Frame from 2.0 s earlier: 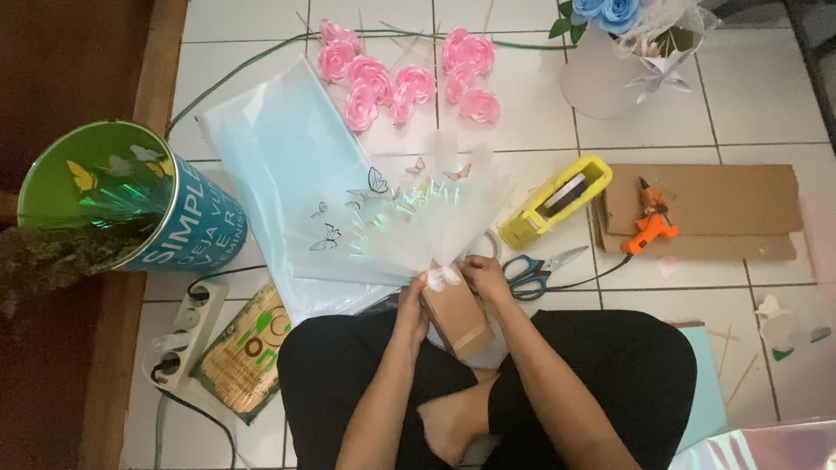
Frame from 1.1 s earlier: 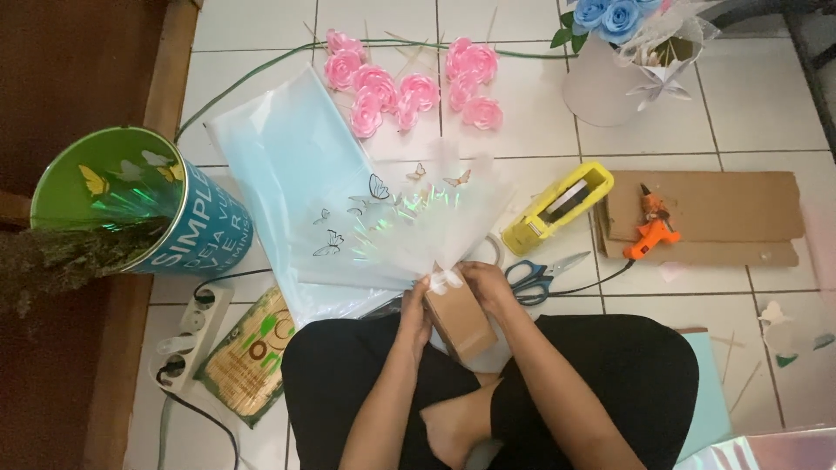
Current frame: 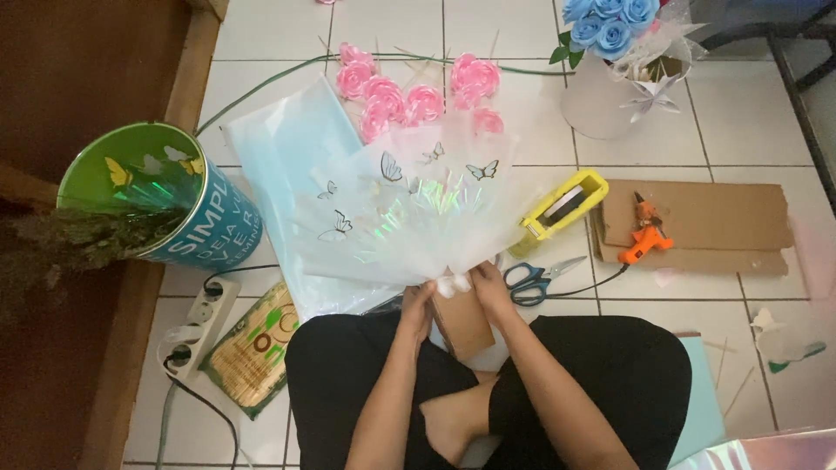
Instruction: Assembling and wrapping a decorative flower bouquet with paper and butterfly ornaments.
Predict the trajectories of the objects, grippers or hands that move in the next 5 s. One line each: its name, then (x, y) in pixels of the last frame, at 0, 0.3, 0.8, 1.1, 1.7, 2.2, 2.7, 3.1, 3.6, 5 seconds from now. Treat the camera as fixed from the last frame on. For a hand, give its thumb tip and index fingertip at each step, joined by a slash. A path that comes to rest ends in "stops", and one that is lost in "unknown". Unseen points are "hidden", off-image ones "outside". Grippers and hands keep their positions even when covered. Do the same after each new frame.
butterfly bouquet in translucent wrap with cardboard base: (421, 235) (426, 247) (428, 247) (428, 246) (427, 249) (427, 248) (415, 231) (417, 230) (425, 226) (433, 216)
left hand: (440, 271)/(428, 277) (430, 270)/(422, 273) (427, 269)/(421, 274) (430, 267)/(421, 274) (432, 270)/(422, 277) (431, 271)/(418, 277) (438, 286)/(435, 276) (441, 299)/(428, 271) (443, 300)/(435, 271) (426, 301)/(393, 293)
right hand: (471, 265)/(468, 255) (468, 268)/(463, 271) (471, 267)/(466, 270) (469, 268)/(469, 270) (465, 266)/(467, 269) (465, 269)/(465, 268) (471, 265)/(470, 269) (471, 291)/(481, 269) (460, 295)/(479, 257) (456, 287)/(472, 272)

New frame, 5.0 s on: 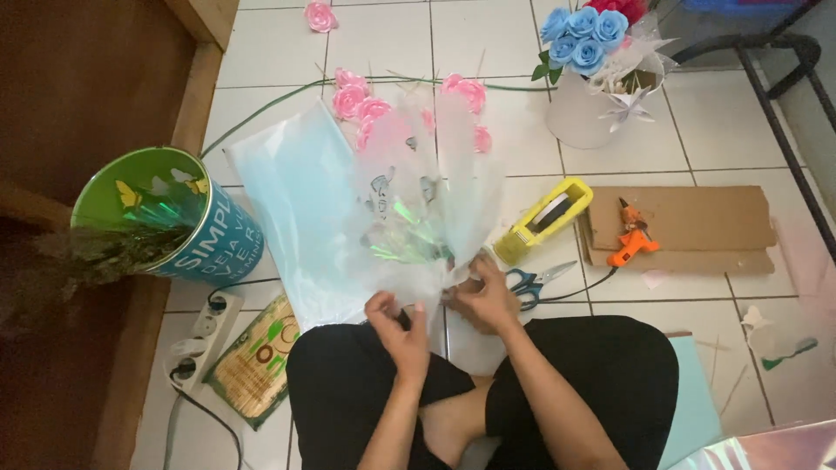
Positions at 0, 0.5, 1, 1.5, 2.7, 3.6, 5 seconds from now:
butterfly bouquet in translucent wrap with cardboard base: (428, 225) (448, 218) (445, 223) (435, 226) (421, 234) (430, 254) (435, 253)
left hand: (422, 303)/(390, 296) (419, 284)/(414, 294) (399, 295)/(413, 310) (408, 303)/(393, 289) (446, 290)/(436, 285) (428, 270)/(427, 280) (435, 280)/(436, 286)
right hand: (451, 291)/(466, 278) (501, 264)/(498, 261) (499, 262)/(494, 262) (489, 273)/(491, 263) (468, 296)/(463, 276) (467, 261)/(473, 266) (473, 267)/(478, 278)

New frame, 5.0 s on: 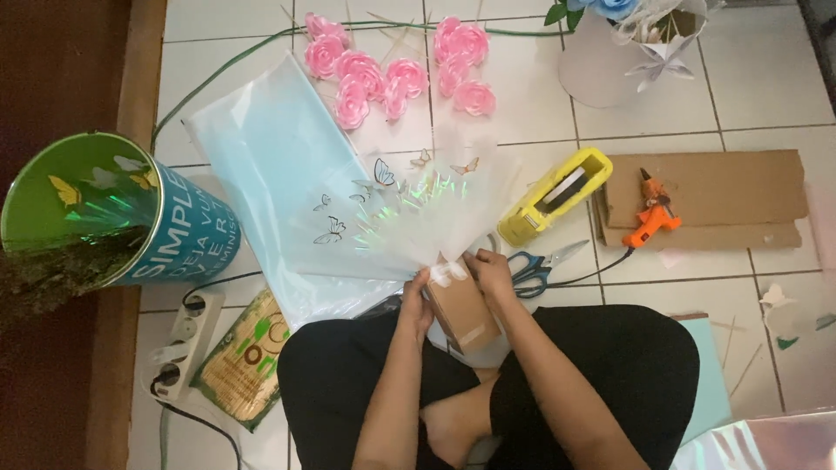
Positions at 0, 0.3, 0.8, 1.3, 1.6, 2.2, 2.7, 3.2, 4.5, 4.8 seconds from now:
butterfly bouquet in translucent wrap with cardboard base: (425, 238) (424, 240) (424, 240) (422, 239) (424, 239) (424, 239) (421, 241) (421, 241) (404, 218) (405, 214)
left hand: (426, 266)/(427, 270) (429, 266)/(424, 270) (426, 264)/(422, 271) (426, 269)/(430, 268) (427, 269)/(433, 267) (429, 263)/(420, 270) (428, 263)/(417, 271) (427, 264)/(417, 273) (437, 289)/(417, 269) (421, 288)/(428, 263)
right hand: (466, 253)/(472, 266) (459, 253)/(464, 259) (465, 255)/(465, 256) (475, 251)/(484, 246) (470, 251)/(485, 242) (466, 254)/(466, 252) (463, 258)/(464, 259) (459, 262)/(459, 259) (470, 275)/(471, 251) (449, 296)/(460, 253)

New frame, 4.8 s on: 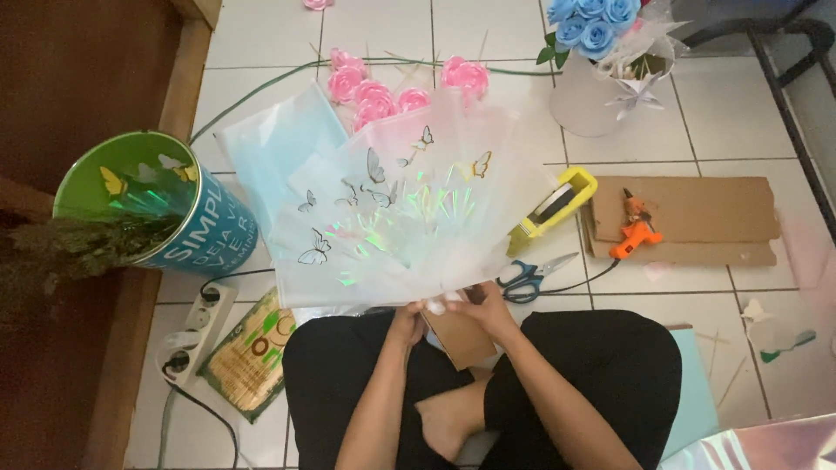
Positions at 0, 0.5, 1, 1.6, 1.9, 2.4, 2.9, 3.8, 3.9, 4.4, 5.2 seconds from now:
butterfly bouquet in translucent wrap with cardboard base: (411, 230) (422, 229) (425, 202) (436, 212) (435, 213) (449, 193) (423, 211) (422, 239) (422, 238) (424, 242) (430, 243)
left hand: (424, 299)/(431, 277) (433, 286)/(430, 267) (412, 283)/(387, 267) (382, 286)/(385, 300) (399, 284)/(393, 283) (417, 311)/(420, 305) (453, 293)/(424, 273) (430, 269)/(428, 276) (432, 268)/(425, 277) (434, 262)/(424, 274) (440, 272)/(435, 274)
right hand: (451, 309)/(462, 269) (448, 299)/(459, 260) (468, 259)/(470, 248) (495, 246)/(491, 246) (492, 248)/(488, 247) (480, 255)/(492, 243) (464, 281)/(472, 241) (460, 263)/(462, 262) (462, 257)/(457, 259) (464, 255)/(461, 259) (469, 248)/(463, 249)

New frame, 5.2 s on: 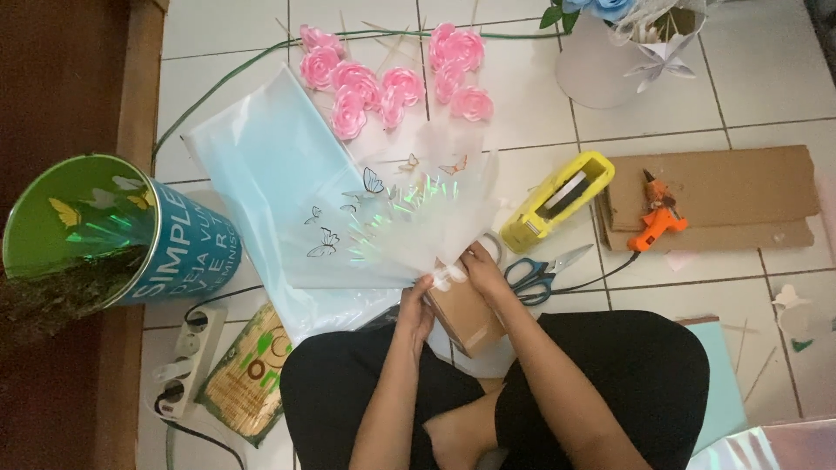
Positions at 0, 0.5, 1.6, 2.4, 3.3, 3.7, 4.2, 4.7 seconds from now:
butterfly bouquet in translucent wrap with cardboard base: (421, 242) (425, 246) (421, 244) (423, 244) (422, 246) (422, 248) (410, 232) (410, 228)
left hand: (432, 273)/(429, 272) (438, 268)/(420, 273) (414, 272)/(420, 272) (424, 267)/(418, 274) (426, 268)/(424, 274) (427, 266)/(415, 275) (415, 274)/(428, 266) (417, 277)/(435, 265)
right hand: (462, 245)/(456, 245) (465, 252)/(477, 249) (465, 262)/(472, 252) (467, 261)/(468, 261) (464, 260)/(464, 260) (467, 263)/(465, 261) (446, 276)/(457, 269) (439, 277)/(455, 261)

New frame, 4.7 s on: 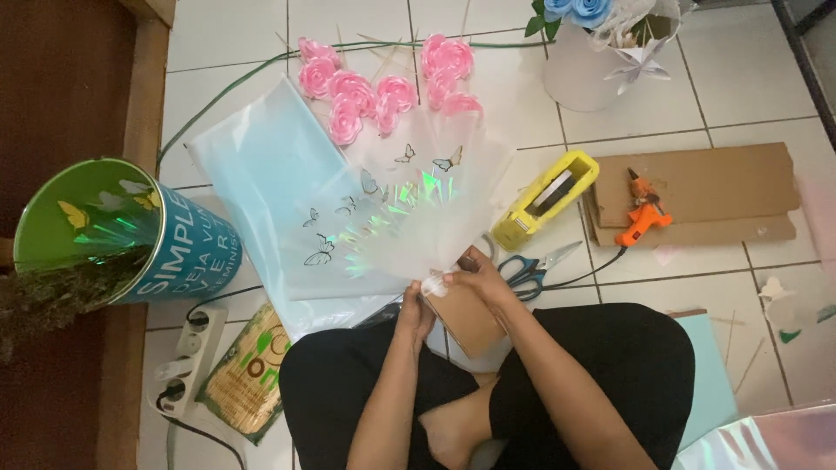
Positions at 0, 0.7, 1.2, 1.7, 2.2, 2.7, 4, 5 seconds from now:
butterfly bouquet in translucent wrap with cardboard base: (408, 231) (425, 201) (420, 202) (416, 202) (411, 200) (408, 211) (424, 214) (442, 226)
left hand: (416, 279)/(434, 268) (412, 276)/(365, 261) (362, 275)/(370, 283) (412, 274)/(395, 268) (432, 254)/(428, 262) (371, 283)/(328, 276) (511, 261)/(504, 260) (447, 264)/(440, 285)
right hand: (437, 278)/(452, 263) (462, 255)/(464, 234) (470, 238)/(471, 237) (457, 249)/(462, 243) (453, 255)/(460, 246) (449, 259)/(457, 249) (454, 251)/(459, 244) (466, 264)/(482, 251)

